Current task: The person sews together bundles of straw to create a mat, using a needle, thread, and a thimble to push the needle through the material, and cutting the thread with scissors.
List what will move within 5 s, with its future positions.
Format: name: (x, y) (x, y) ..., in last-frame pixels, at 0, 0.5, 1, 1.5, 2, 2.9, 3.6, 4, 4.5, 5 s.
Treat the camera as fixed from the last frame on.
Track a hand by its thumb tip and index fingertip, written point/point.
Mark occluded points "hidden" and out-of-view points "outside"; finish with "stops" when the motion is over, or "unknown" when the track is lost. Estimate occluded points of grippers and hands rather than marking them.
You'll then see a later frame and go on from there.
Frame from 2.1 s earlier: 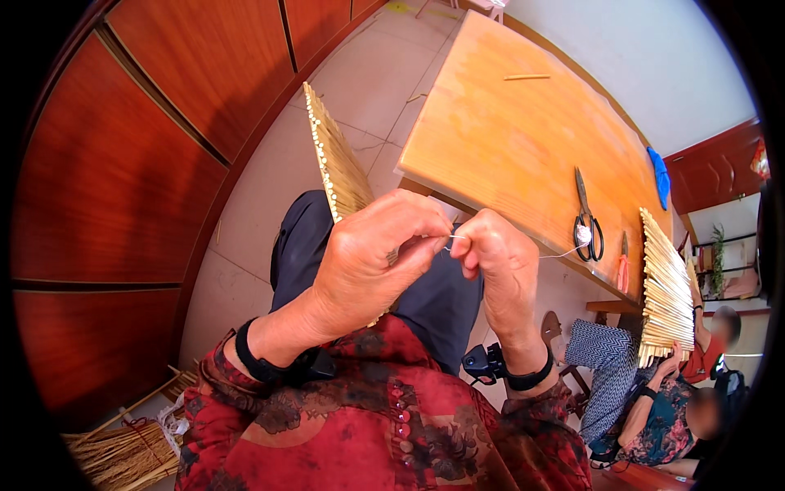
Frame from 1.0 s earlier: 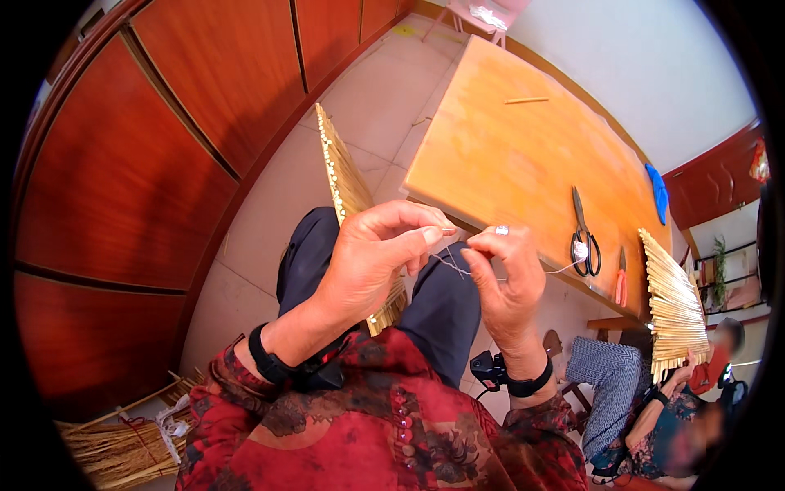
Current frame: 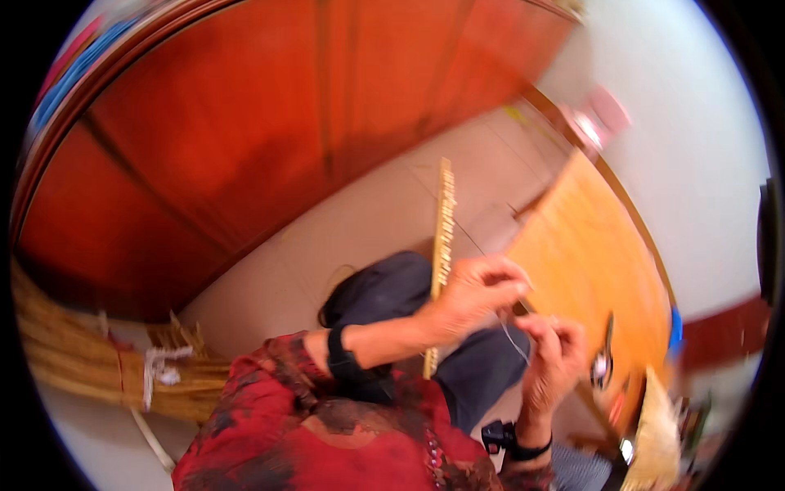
metal sewing needle: (539, 330) (543, 324) (526, 321) (522, 319) (518, 318) (517, 318) (516, 317) (516, 316) (524, 320) (524, 329)
white thread: (515, 345) (587, 373) (571, 363) (569, 359) (568, 358) (566, 356) (566, 354) (565, 354) (579, 359) (582, 360)
left hand: (519, 288)/(524, 287) (529, 313)/(539, 313) (512, 313)/(520, 314) (510, 312)/(516, 312) (506, 312)/(513, 311) (507, 311)/(514, 311) (506, 308)/(515, 305) (504, 310)/(515, 304) (517, 317)/(523, 314) (521, 324)/(525, 325)
right hand: (547, 325)/(549, 324) (534, 337)/(538, 331) (518, 337)/(520, 330) (511, 335)/(514, 328) (507, 337)/(511, 328) (508, 338)/(511, 327) (506, 336)/(508, 329) (506, 335)/(509, 328) (528, 323)/(529, 318) (526, 333)/(534, 317)

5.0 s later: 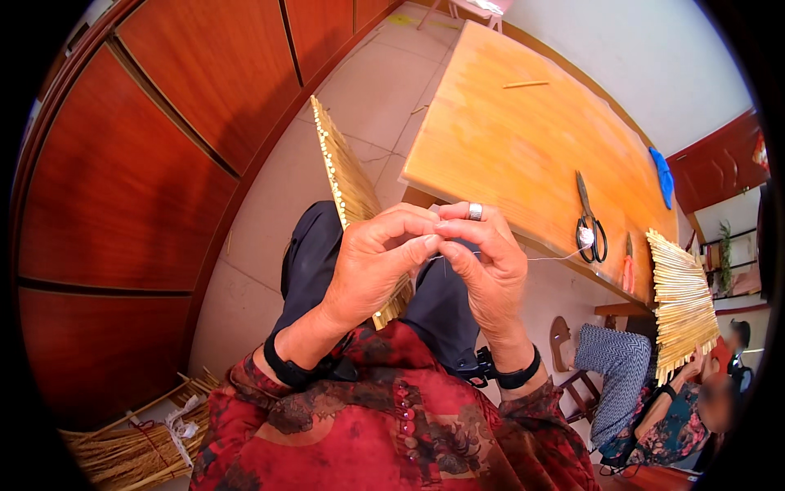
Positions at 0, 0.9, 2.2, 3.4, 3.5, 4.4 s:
metal sewing needle: (440, 245) (449, 262) (450, 228) (442, 230) stops
white thread: (537, 259) (468, 256) (532, 261) (519, 259) stops
left hand: (433, 240)/(440, 239) (444, 246)/(449, 243) (437, 238)/(442, 233) (424, 231)/(429, 226) stops
right hand: (444, 249)/(445, 226) (509, 223)/(490, 234) (449, 246)/(444, 241) (441, 250)/(440, 241) stops

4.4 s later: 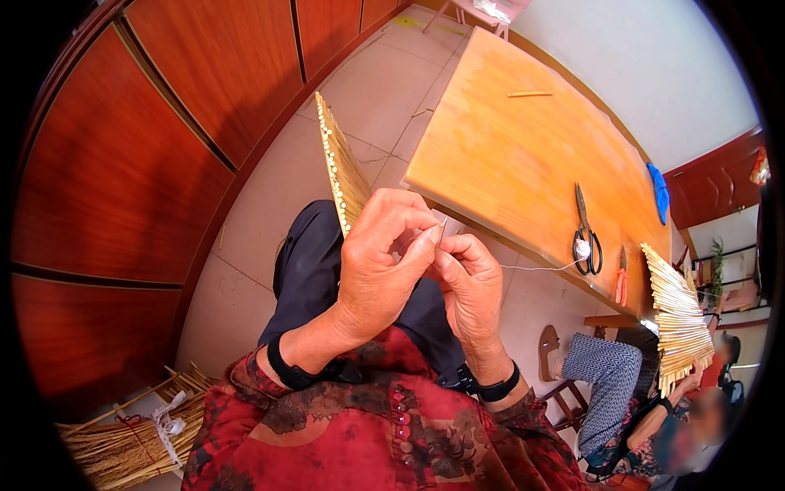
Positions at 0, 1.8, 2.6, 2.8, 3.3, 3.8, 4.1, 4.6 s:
metal sewing needle: (443, 233) (437, 241) (445, 284) (446, 285) (448, 285) (446, 282) (446, 279) (444, 264)
white thread: (519, 268) (516, 271) (534, 275) (540, 275) (467, 266) (537, 274) (536, 271) (528, 269)
left hand: (427, 233)/(433, 228) (422, 238)/(428, 234) (444, 246)/(453, 248) (446, 249)/(454, 250) (451, 251)/(459, 253) (448, 246)/(458, 245) (455, 244)/(461, 243) (444, 241)/(451, 236)
right hand: (443, 254)/(438, 249) (441, 257)/(436, 253) (456, 252)/(449, 233) (464, 245)/(462, 238) (503, 239)/(477, 217) (459, 243)/(458, 236) (468, 234)/(467, 237) (471, 249)/(457, 250)

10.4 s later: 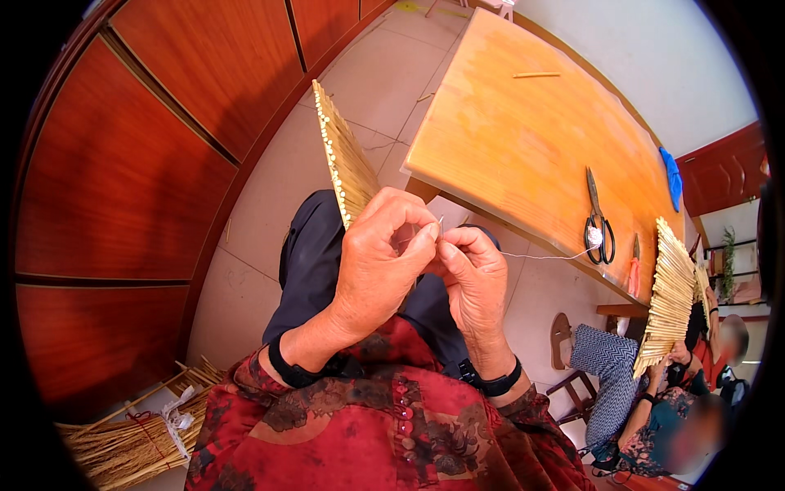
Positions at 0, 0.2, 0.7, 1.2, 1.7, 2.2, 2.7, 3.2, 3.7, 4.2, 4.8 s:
metal sewing needle: (440, 230) (440, 230) (449, 227) (457, 224) (459, 239) (461, 257) (463, 277) (471, 276) (463, 269) (459, 252) (454, 234)
white thread: (524, 257) (523, 255) (524, 255) (532, 254) (480, 343) (541, 271) (546, 279) (560, 276) (557, 274) (542, 273) (533, 272)
left hand: (426, 231)/(428, 230) (426, 229)/(427, 229) (424, 227)/(425, 225) (438, 245)/(438, 243) outside (457, 235)/(466, 235) (462, 239)/(469, 239) (472, 241)/(479, 242) (467, 242)/(474, 242) (460, 244)/(468, 242) (441, 237)/(440, 240)

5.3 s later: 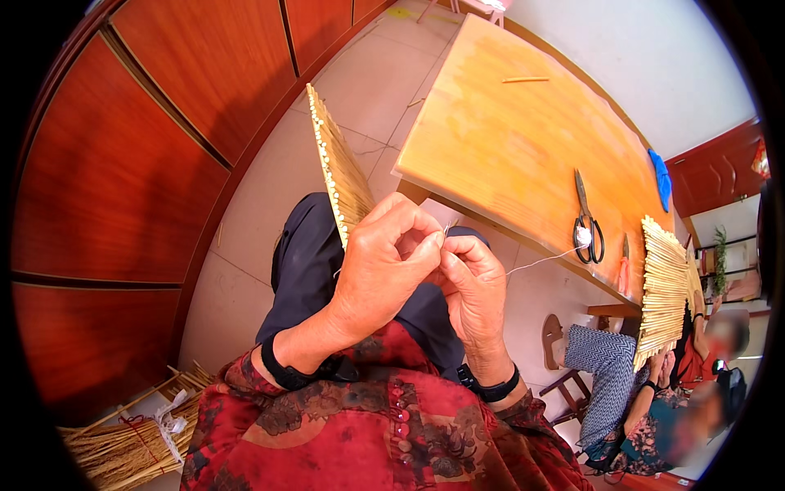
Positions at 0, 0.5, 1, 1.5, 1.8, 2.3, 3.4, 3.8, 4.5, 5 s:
metal sewing needle: (445, 234) (443, 237) (442, 238) (441, 240) (441, 240) (441, 242) hidden hidden (460, 269) (471, 279)
white thread: (521, 268) (520, 267) (521, 269) (520, 269) (520, 269) (521, 269) (487, 322) (481, 299) (473, 279) (476, 288)
left hand: (433, 237)/(431, 241) (430, 237)/(429, 240) (429, 236)/(428, 238) (432, 237)/(435, 238) (434, 234)/(435, 237) (436, 235)/(432, 238) outside (467, 331)/(459, 344) (458, 240)/(461, 241) (466, 245)/(473, 243)
right hand: (450, 251)/(441, 249) (447, 254)/(440, 249) (445, 257)/(438, 251) (444, 258)/(437, 250) (442, 258)/(437, 252) (443, 259)/(438, 252) (493, 287)/(501, 276) (499, 270)/(503, 264) (477, 252)/(476, 227) (471, 247)/(473, 232)

